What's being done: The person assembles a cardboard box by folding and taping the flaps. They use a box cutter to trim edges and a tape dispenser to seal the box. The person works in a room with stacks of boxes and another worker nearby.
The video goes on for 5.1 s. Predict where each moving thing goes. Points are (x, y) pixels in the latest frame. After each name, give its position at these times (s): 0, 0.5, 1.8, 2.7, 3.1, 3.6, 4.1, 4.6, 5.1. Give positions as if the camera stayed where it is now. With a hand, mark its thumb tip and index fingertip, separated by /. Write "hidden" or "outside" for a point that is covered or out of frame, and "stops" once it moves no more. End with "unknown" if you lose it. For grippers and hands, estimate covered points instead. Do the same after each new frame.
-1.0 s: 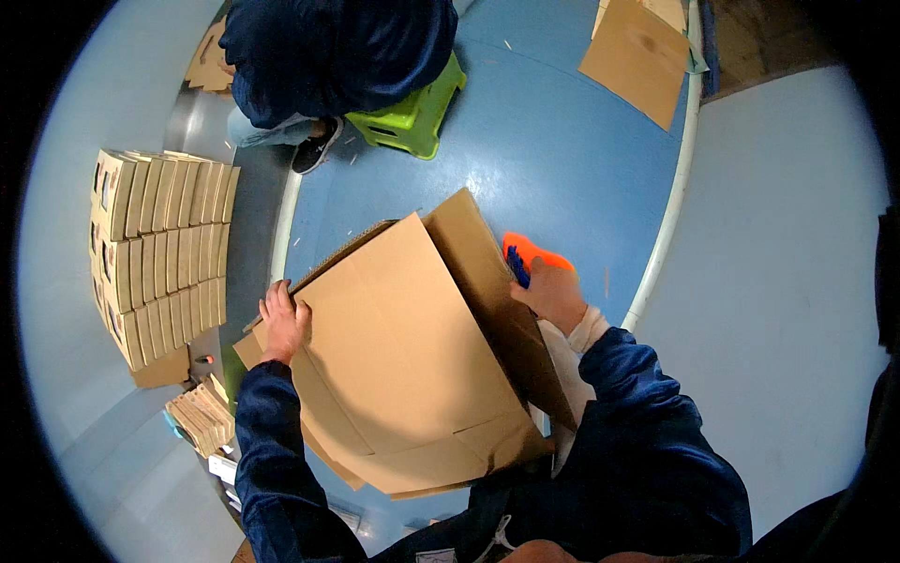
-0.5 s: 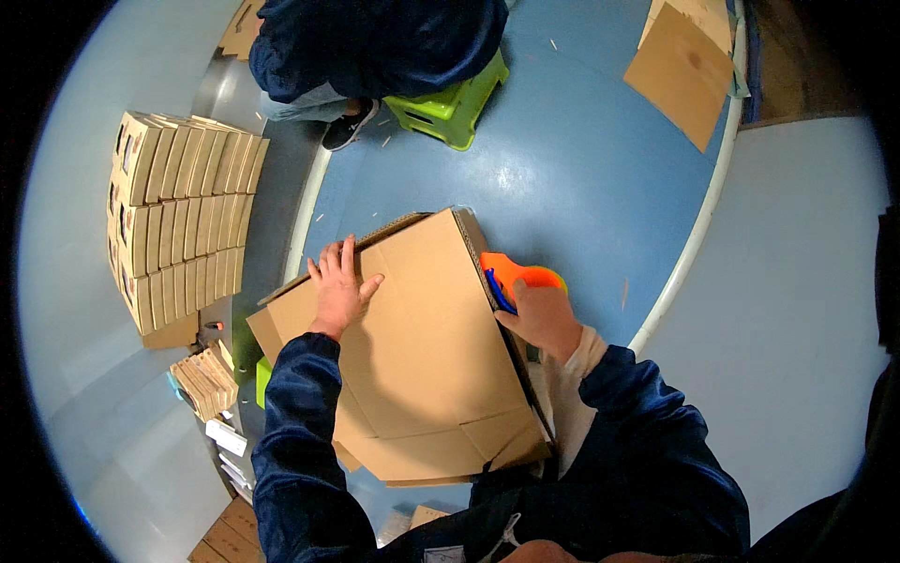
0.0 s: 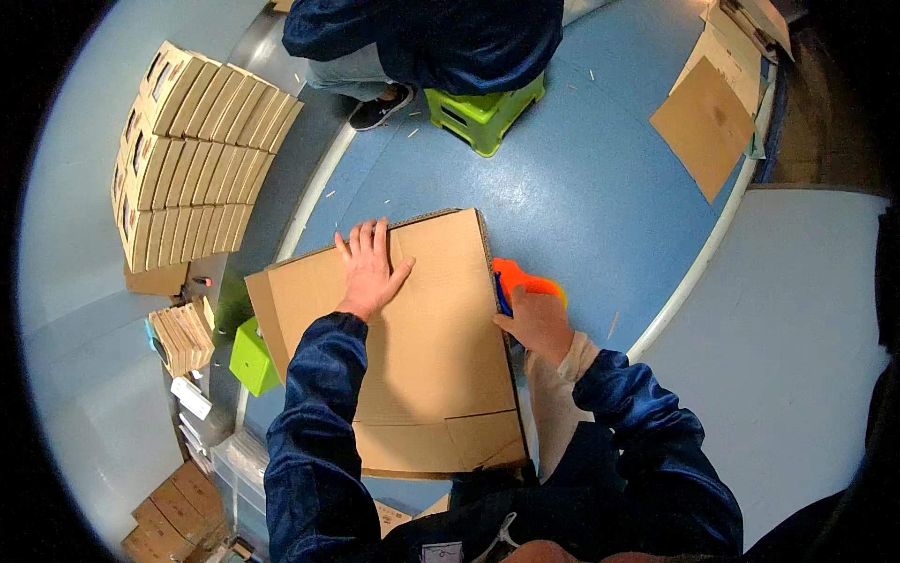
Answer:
large brown cardboard box: (405, 345) (379, 368) (401, 365) (381, 358) (370, 356) (338, 351) (349, 346) (344, 353) (372, 347)
blue and orange tape dispenser: (523, 287) (516, 285) (503, 282) (487, 298) (414, 291) (355, 251) (342, 250) (363, 289) (363, 309)
left hand: (409, 260)/(383, 220) (423, 249)/(393, 212) (382, 252)/(373, 209) (389, 262)/(380, 219) (361, 228)/(373, 208) (329, 201)/(356, 212) (334, 202)/(350, 207) (359, 201)/(365, 204) (375, 220)/(377, 202)
right hand: (498, 320)/(523, 303) (490, 306)/(516, 295) (514, 298)/(527, 295) (505, 330)/(511, 324) (429, 320)/(438, 288) (358, 261)/(370, 262) (345, 261)/(362, 257) (364, 296)/(378, 299) (366, 313)/(378, 317)

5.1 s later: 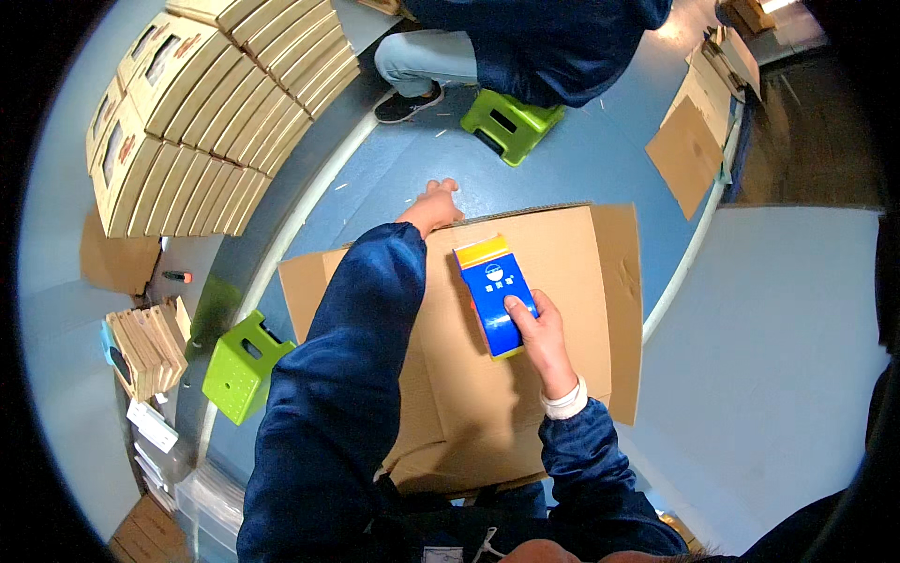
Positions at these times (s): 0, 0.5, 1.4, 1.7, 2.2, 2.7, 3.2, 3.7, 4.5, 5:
large brown cardboard box: (471, 345) (488, 347) (467, 363) (475, 374) (490, 391) (495, 406) (492, 406) (469, 324) (477, 337) (471, 385)
blue and orange tape dispenser: (495, 294) (512, 393) (501, 374) (507, 374) (508, 425) (514, 476) (524, 469) (654, 375) (667, 378) (556, 480)
left hand: (454, 208)/(452, 189) (454, 191)/(456, 174) (485, 491)/(494, 475) (480, 480)/(489, 467) (476, 472)/(487, 456) (476, 468)/(484, 454) (479, 474)/(485, 456) (314, 421)/(306, 406) (344, 435)/(334, 424) (530, 507)/(530, 488)
right hand: (507, 297)/(508, 303) (521, 405)/(527, 396) (508, 369)/(518, 369) (512, 372)/(515, 368) (515, 431)/(516, 418) (518, 484)/(523, 475) (524, 470)/(534, 465) (651, 376)/(661, 375) (671, 386)/(670, 384) (577, 497)/(581, 481)

